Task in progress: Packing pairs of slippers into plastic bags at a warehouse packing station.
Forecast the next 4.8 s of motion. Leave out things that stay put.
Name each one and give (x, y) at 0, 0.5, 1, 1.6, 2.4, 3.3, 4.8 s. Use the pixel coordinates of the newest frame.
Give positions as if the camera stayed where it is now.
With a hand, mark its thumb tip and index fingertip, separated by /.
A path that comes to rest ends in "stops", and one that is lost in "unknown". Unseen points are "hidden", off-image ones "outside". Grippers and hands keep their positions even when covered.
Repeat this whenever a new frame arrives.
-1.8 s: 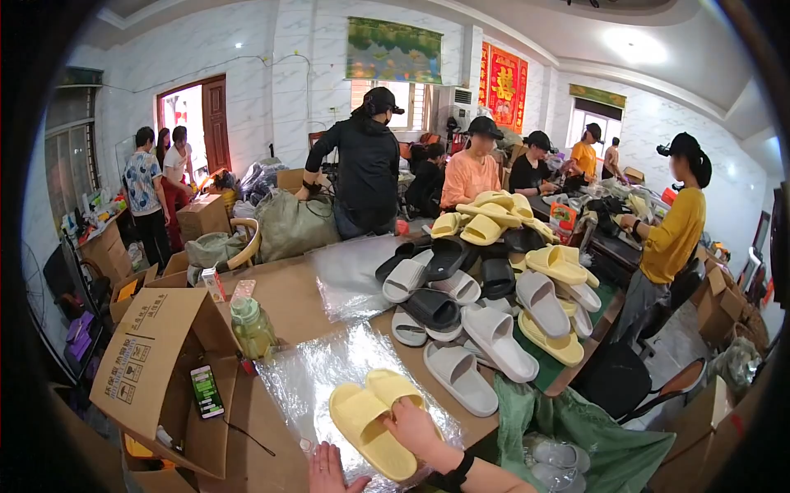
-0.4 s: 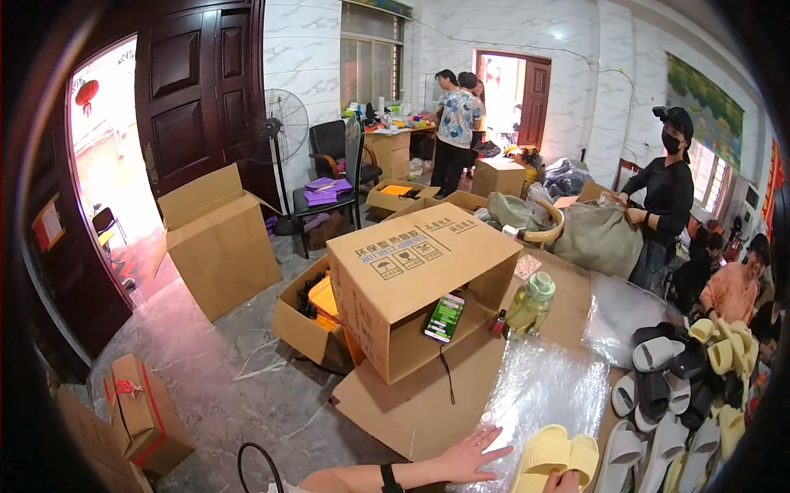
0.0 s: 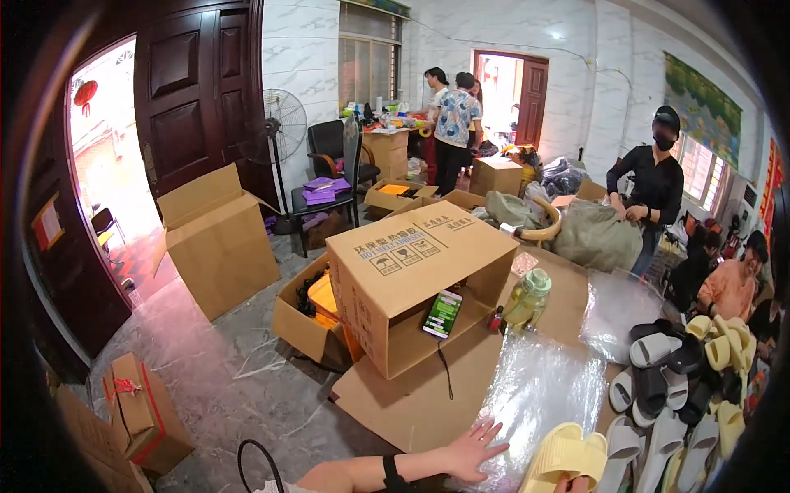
pair of yellow slippers: (565, 462) (579, 479) (559, 489) outside outside outside (532, 463)
clear plastic bag: (543, 404) (543, 404) (543, 404) (535, 417) (538, 414) (542, 415) (554, 423)
left hand: (482, 476)/(508, 442) (501, 477)/(513, 452) (493, 477)/(504, 451) (511, 447)/(510, 444) (515, 443)/(521, 439) (509, 452)/(513, 449) (518, 483)/(539, 476)
right hand: (566, 479)/(569, 480) outside outside outside outside outside (525, 473)/(532, 471)

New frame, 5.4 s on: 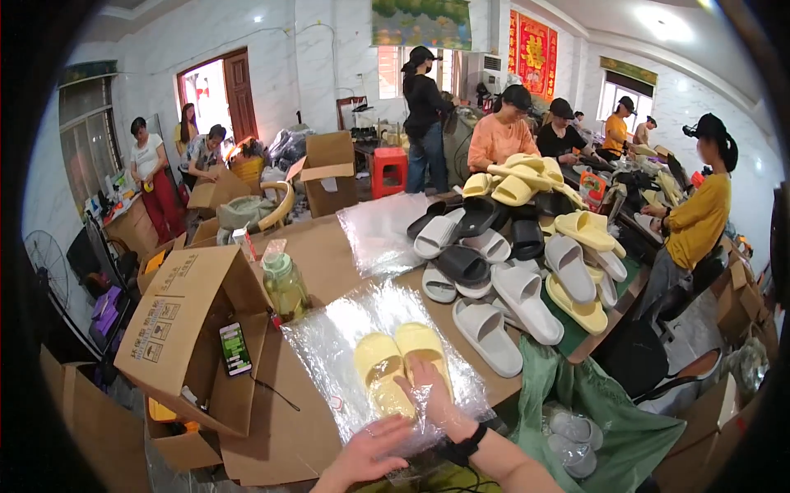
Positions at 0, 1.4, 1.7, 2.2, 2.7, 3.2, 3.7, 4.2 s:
pair of yellow slippers: (402, 367) (413, 372) (435, 383) (589, 399) (553, 422) hidden hidden hidden
pair of light gray slippers: (526, 302) (526, 302) (526, 302) (526, 302) (526, 302) (526, 302) (537, 270) (507, 259)
clear plastic bag: (386, 367) (406, 375) (432, 389) (580, 411) (554, 429) hidden hidden hidden
left hand: (404, 458)/(408, 427) (397, 433)/(362, 396) (388, 428)/(361, 398) (380, 430)/(358, 398) (373, 432)/(349, 400) (381, 431)/(357, 400) (386, 431)/(361, 402) (387, 428)/(360, 400)
right hand: (401, 380)/(411, 366) (418, 375)/(428, 374) (438, 388)/(448, 388) (594, 406)/(595, 407) (539, 424)/(539, 428) (571, 347)/(578, 341) (544, 309)/(551, 303) (529, 330)/(544, 290)

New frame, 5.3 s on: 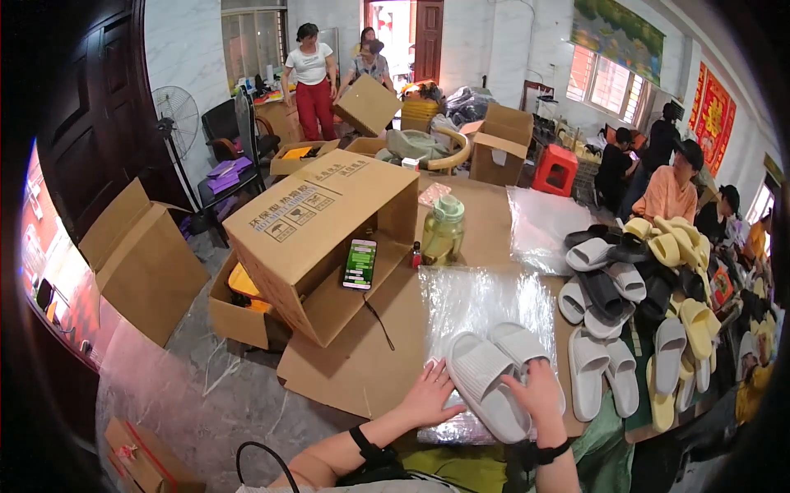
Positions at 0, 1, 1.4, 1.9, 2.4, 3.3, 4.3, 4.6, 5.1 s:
pair of light gray slippers: (504, 376) (538, 384) (548, 402) (573, 423) (569, 430) (519, 441) (532, 435) (526, 438) (518, 437)
clear plastic bag: (484, 333) (484, 333) (484, 333) (484, 333) (484, 333) (486, 349) (487, 349) (485, 349) (494, 356)
left hand: (464, 407)/(458, 372) (462, 405)/(463, 366) (459, 409)/(470, 380) (466, 417)/(477, 396) (471, 412)/(480, 389) (469, 389)/(471, 381) (463, 409)/(478, 387) (462, 381)/(470, 379) (479, 422)/(495, 418)
right hand: (505, 382)/(528, 366) (549, 382)/(554, 386) (558, 404)/(561, 402) (575, 433)/(580, 423) (567, 445)/(577, 431) (523, 462)/(524, 448) (525, 452)/(534, 454) (520, 461)/(529, 459) (506, 445)/(517, 449)

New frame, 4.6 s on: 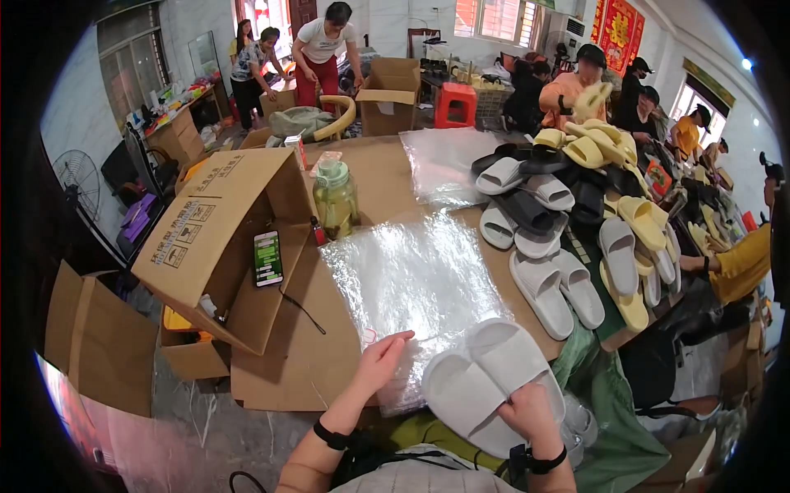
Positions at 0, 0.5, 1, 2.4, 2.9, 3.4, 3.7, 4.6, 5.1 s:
pair of light gray slippers: (491, 382) (481, 384) (446, 358) (441, 316) (451, 319) (498, 344) (615, 395) hidden hidden
clear plastic bag: (417, 303) (423, 309) (427, 314) (431, 311) (438, 311) (487, 350) (608, 404) hidden hidden
left hand: (404, 344)/(412, 338) (433, 381)/(449, 372) (442, 403)/(464, 400) (405, 360)/(396, 329) (401, 362)/(391, 331) (393, 358)/(386, 329) (398, 362)/(387, 330) (403, 363)/(382, 332) (421, 360)/(400, 330)
right hand: (498, 405)/(508, 399) (475, 393)/(489, 393) (455, 358)/(468, 358) (431, 315)/(449, 316) (441, 311)/(464, 315) (482, 350)/(488, 350) (613, 405)/(611, 413) (560, 293)/(577, 283) (574, 303)/(579, 311)

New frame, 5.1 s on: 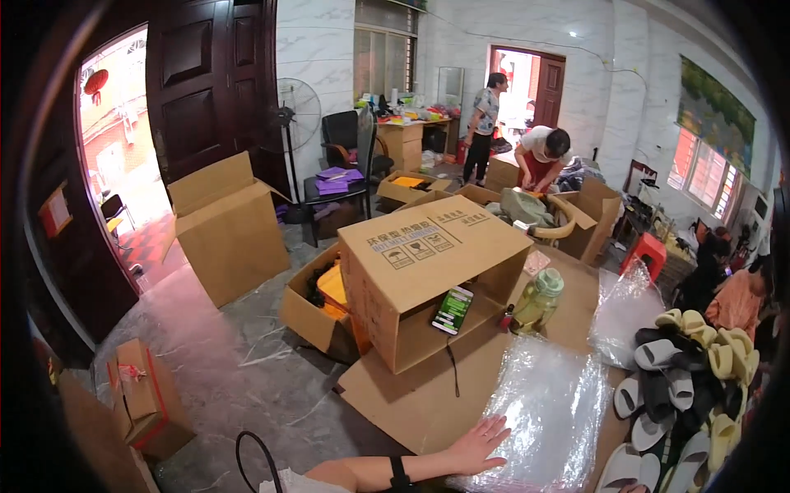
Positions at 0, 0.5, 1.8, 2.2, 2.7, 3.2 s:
pair of light gray slippers: (630, 472) (591, 466) outside outside (544, 447) (557, 435)
clear plastic bag: (541, 413) (541, 413) (541, 421) (546, 418) (555, 427) (548, 427)
left hand: (503, 459)/(508, 427) (496, 454)/(501, 423) (514, 451)/(521, 445) (517, 467)/(531, 459) (510, 486)/(532, 483) (497, 465)/(521, 435)
right hand: (635, 483)/(632, 492) (586, 484)/(593, 482) outside outside (541, 450)/(551, 453) outside/(529, 492)

